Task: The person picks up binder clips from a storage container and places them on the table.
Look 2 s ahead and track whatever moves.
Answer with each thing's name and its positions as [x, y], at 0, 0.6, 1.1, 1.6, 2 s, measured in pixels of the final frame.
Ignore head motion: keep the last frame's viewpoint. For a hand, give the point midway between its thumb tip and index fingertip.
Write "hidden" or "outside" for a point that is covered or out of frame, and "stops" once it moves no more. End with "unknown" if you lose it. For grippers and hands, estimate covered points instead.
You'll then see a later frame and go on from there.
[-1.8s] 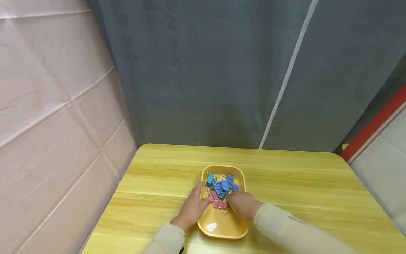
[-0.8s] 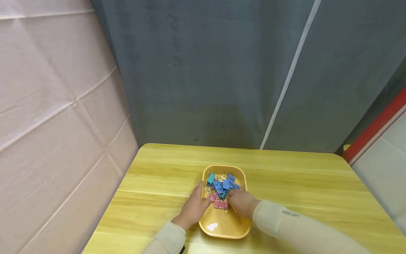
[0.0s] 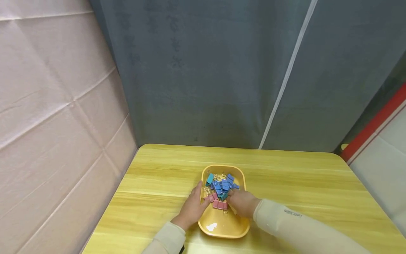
bunch of yellow binder clips: [233, 208] [233, 209] [234, 210] [235, 208] [240, 201]
right hand: [235, 211] [235, 213] [237, 215] [236, 211] [240, 202]

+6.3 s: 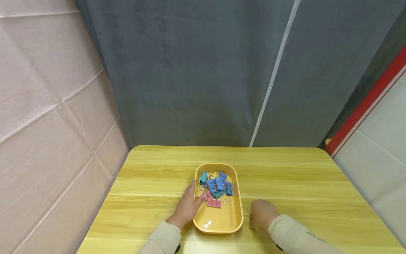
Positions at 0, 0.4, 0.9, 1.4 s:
right hand: [254, 227] [253, 227] [254, 216] [249, 200]

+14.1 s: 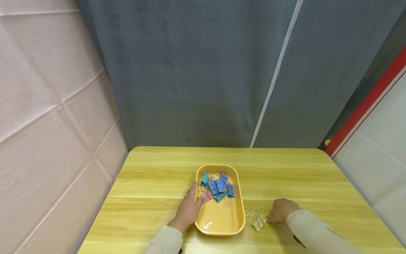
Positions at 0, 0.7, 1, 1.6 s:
right hand: [273, 223] [274, 223] [271, 216] [252, 192]

